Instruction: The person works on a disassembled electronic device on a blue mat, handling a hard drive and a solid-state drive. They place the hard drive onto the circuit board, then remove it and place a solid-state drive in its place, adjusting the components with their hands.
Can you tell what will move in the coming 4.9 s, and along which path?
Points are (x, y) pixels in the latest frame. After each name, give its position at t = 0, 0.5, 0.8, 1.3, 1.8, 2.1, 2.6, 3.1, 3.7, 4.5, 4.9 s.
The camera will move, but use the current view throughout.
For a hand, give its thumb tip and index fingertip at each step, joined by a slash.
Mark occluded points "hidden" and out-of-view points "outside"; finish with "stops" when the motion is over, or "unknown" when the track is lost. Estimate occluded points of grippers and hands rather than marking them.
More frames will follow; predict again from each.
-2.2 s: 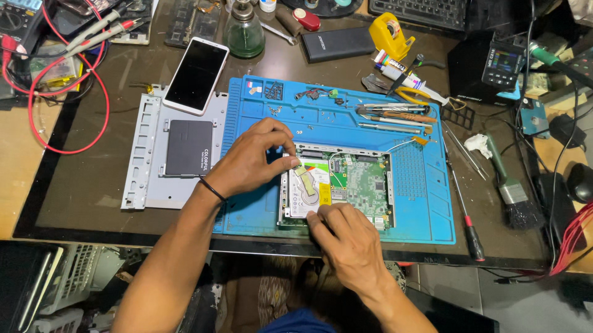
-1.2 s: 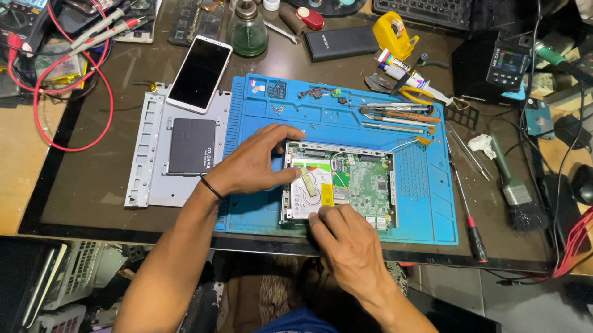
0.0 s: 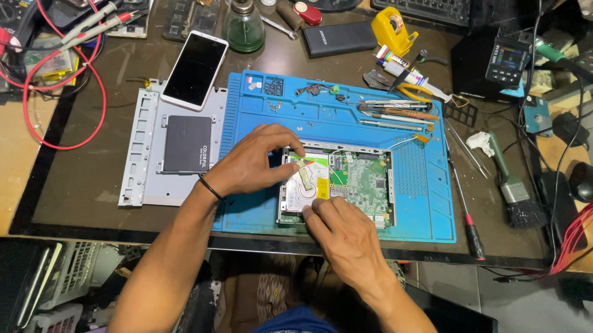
left hand: (295, 168)/(301, 159) (294, 169)/(299, 158) (299, 180)/(303, 157) (302, 183)/(303, 158) (300, 184)/(303, 160) (300, 184)/(304, 159) (309, 177)/(307, 138) stops
right hand: (314, 213)/(309, 208) (342, 207)/(346, 204) (332, 216)/(338, 206) (320, 218)/(310, 208) (315, 219)/(308, 211) (317, 221)/(307, 208) (315, 225)/(307, 208) (317, 225)/(310, 210) (352, 209)/(351, 202) (316, 211)/(323, 197) (305, 213)/(306, 200)

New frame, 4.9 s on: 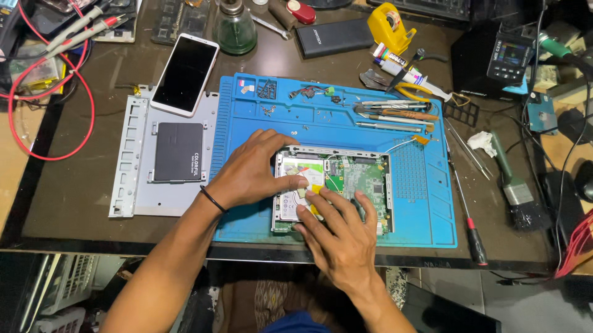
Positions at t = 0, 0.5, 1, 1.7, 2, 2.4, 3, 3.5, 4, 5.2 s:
left hand: (306, 185)/(299, 147) (305, 186)/(298, 149) (305, 189)/(299, 148) (306, 183)/(299, 148) (306, 181)/(297, 148) (303, 179)/(298, 149) (304, 215)/(302, 138) (307, 230)/(306, 140) (310, 231)/(308, 138) (307, 222)/(309, 142)
right hand: (298, 223)/(299, 209) (301, 223)/(297, 208) (299, 228)/(299, 222) (305, 224)/(298, 219) (305, 224)/(298, 216) (299, 217)/(306, 213) (304, 220)/(350, 156) (304, 229)/(345, 134) (305, 226)/(336, 141) (322, 221)/(335, 147)

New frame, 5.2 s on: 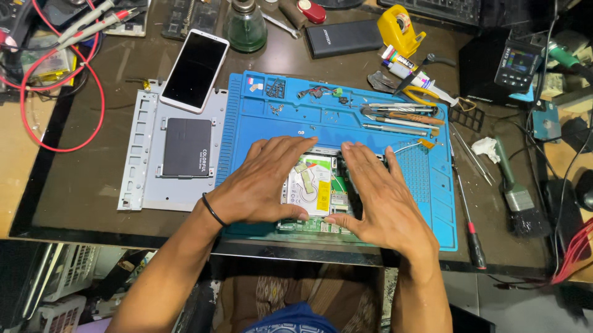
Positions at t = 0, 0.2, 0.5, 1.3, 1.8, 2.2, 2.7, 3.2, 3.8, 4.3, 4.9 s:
black Colorful solid-state drive: (187, 147) (187, 147) (187, 147) (202, 150) (352, 216) (377, 206) (380, 205) (383, 203) (384, 203) (372, 196) (372, 192)
left hand: (311, 222)/(316, 142) (310, 223)/(315, 141) (270, 188)/(265, 117) (218, 185)/(215, 123) (364, 248)/(374, 193) (385, 237)/(388, 190) (385, 234)/(392, 191) (393, 234)/(401, 185) (401, 241)/(405, 178) (364, 233)/(358, 190) (357, 229)/(366, 148)
right hand: (326, 221)/(342, 149) (327, 222)/(344, 152) (394, 207)/(416, 171) (432, 188)/(435, 175) (430, 192)/(429, 180) (424, 192)/(428, 180) (422, 193)/(425, 180) (420, 193)/(421, 180) (419, 194)/(420, 181) (380, 231)/(380, 202) (378, 228)/(412, 169)

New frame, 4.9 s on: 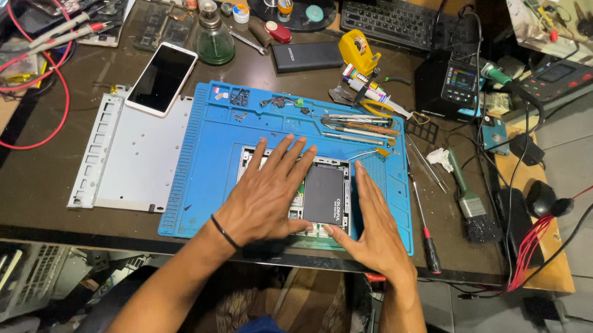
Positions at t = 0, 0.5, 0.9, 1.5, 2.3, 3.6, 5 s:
left hand: (312, 231)/(315, 149) (309, 232)/(309, 141) (311, 226)/(311, 141) (310, 226)/(312, 145) (310, 225)/(310, 147) (236, 116)/(232, 113) (232, 117)/(232, 115)
right hand: (327, 227)/(357, 169) (319, 230)/(350, 153) (320, 230)/(346, 152) (322, 229)/(323, 189) (325, 225)/(322, 200) (384, 189)/(376, 182) (388, 193)/(376, 188)

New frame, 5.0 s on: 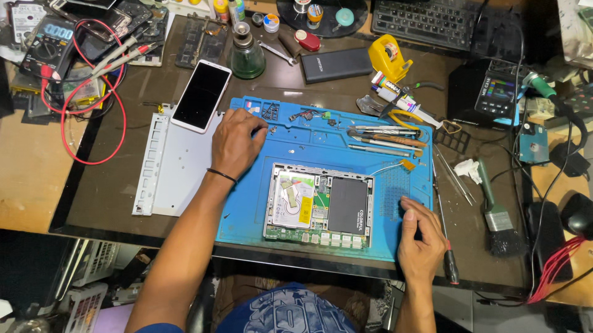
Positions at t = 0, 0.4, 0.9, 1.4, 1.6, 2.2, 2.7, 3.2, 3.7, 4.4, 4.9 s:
left hand: (265, 130)/(265, 127) (261, 126)/(261, 127) (266, 132)/(266, 129) (275, 133)/(265, 133) (271, 132)/(267, 133) (276, 135)/(273, 133) (272, 138)/(274, 137) (279, 137)/(271, 138) (276, 139)/(275, 138) (271, 138)/(273, 140) (265, 131)/(262, 130)

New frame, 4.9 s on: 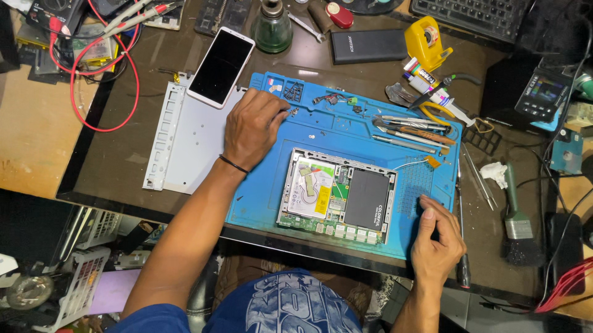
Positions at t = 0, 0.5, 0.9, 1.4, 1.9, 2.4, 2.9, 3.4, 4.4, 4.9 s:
left hand: (288, 112)/(286, 110) (286, 111)/(285, 112) (276, 111)/(289, 110) (275, 113)/(284, 109) (292, 111)/(287, 112) (287, 112)/(289, 111) (292, 113)/(289, 111) stops

